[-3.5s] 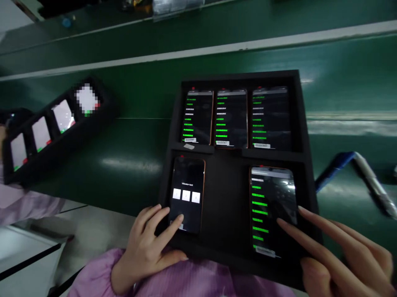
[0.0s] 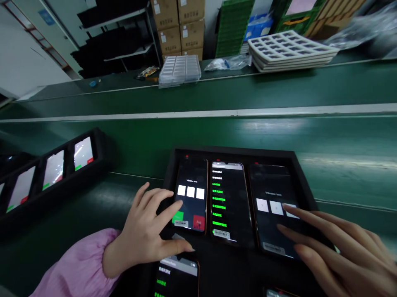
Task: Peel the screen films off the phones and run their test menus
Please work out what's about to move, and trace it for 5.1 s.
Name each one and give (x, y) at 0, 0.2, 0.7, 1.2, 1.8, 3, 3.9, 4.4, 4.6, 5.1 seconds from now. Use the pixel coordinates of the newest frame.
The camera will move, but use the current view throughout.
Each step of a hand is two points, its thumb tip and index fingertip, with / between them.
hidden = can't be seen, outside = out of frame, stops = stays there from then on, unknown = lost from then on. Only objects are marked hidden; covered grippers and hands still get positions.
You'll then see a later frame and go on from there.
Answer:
left hand: (190, 242)/(180, 204) (188, 242)/(185, 210) (187, 238)/(185, 211) (191, 242)/(185, 210) (194, 241)/(181, 187) (193, 238)/(176, 188) (189, 237)/(176, 187) (188, 242)/(175, 190) (185, 253)/(173, 196) (187, 252)/(173, 196)
right hand: (297, 240)/(278, 231) (298, 241)/(280, 231) (317, 234)/(294, 216) (242, 239)/(231, 221) (244, 243)/(237, 227) (242, 242)/(236, 225) (354, 269)/(303, 240) (319, 267)/(292, 238) (333, 274)/(298, 243) (247, 240)/(236, 218)

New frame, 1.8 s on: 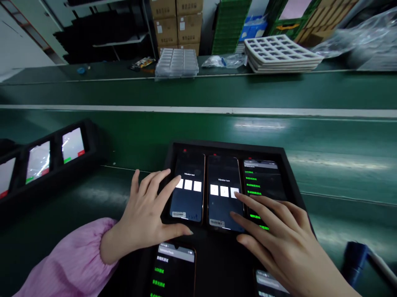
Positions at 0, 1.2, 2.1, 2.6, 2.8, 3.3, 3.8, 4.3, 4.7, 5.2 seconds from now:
left hand: (192, 230)/(180, 180) (191, 228)/(175, 180) (187, 226)/(175, 180) (187, 231)/(174, 182) (184, 241)/(172, 188) (186, 240)/(172, 188) (187, 242)/(172, 188) (186, 248)/(172, 200) (181, 241)/(176, 200) outside
right hand: (239, 230)/(232, 216) (238, 229)/(231, 214) (332, 246)/(291, 225) (303, 247)/(280, 224) (314, 251)/(286, 228) (242, 227)/(231, 208) (249, 234)/(234, 215) outside outside outside

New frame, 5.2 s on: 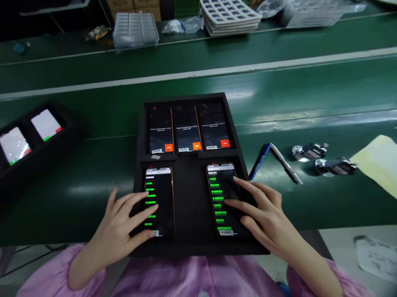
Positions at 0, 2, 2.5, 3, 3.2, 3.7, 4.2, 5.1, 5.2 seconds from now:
orange-edged smartphone: (161, 130) (161, 136) (150, 125) (137, 112) (154, 131) (164, 130) (160, 131) stops
orange-edged smartphone: (187, 129) (188, 135) (217, 119) (195, 124) (188, 126) (186, 129) stops
left hand: (147, 225)/(156, 208) (164, 105)/(157, 112) unknown
right hand: (238, 216)/(225, 203) (185, 112)/(189, 107) (204, 90)/(200, 93) unknown

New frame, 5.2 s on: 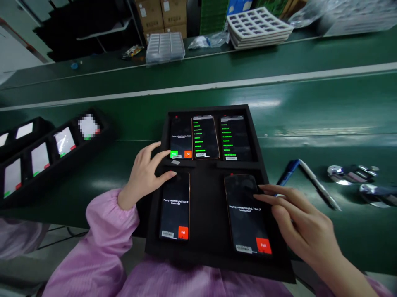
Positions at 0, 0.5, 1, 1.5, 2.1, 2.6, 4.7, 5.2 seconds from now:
black foam tray with five phones: (210, 176) (210, 176) (210, 176) (210, 176) (210, 176) (210, 176) (220, 175) (277, 145)
left hand: (175, 171)/(169, 153) (189, 124)/(185, 126) (187, 133)/(185, 126) (181, 136)/(177, 127) (179, 137)/(176, 127) (158, 254)/(165, 229) (156, 190)/(157, 173) (197, 112)/(193, 96)
right hand: (273, 203)/(254, 198) (232, 118)/(230, 126) (230, 121)/(225, 126) (227, 121)/(226, 128) (197, 128)/(199, 131) (210, 155)/(209, 156) unknown

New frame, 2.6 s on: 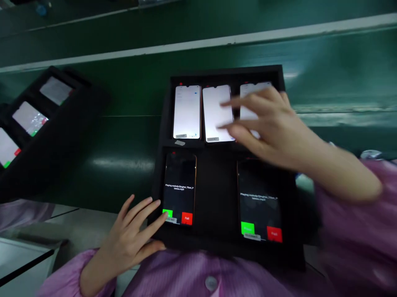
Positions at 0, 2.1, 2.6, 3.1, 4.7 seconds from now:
black foam tray with five phones: (221, 157) (229, 157) (305, 122) outside outside
orange-edged smartphone: (218, 113) (213, 119) hidden hidden hidden
clear screen film: hidden hidden (245, 192) (245, 192) (248, 207)
left hand: (160, 238)/(167, 215) (156, 176)/(157, 155) (222, 57)/(212, 36) (163, 143)/(166, 136) (229, 201)/(237, 210)

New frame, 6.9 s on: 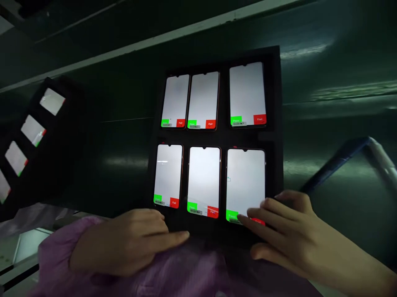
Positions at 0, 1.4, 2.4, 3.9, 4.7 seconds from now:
clear screen film: (246, 186) (233, 185) stops
clear screen film: (204, 181) (207, 154) (197, 179) stops
clear screen film: (168, 176) (168, 176) (152, 179) (182, 123) (163, 175)
left hand: (159, 236)/(183, 239) (118, 232)/(135, 240) (129, 160)/(133, 165) (143, 180)/(155, 174) (142, 210)/(147, 196)
right hand: (250, 241)/(241, 224) (218, 149)/(219, 150) unknown

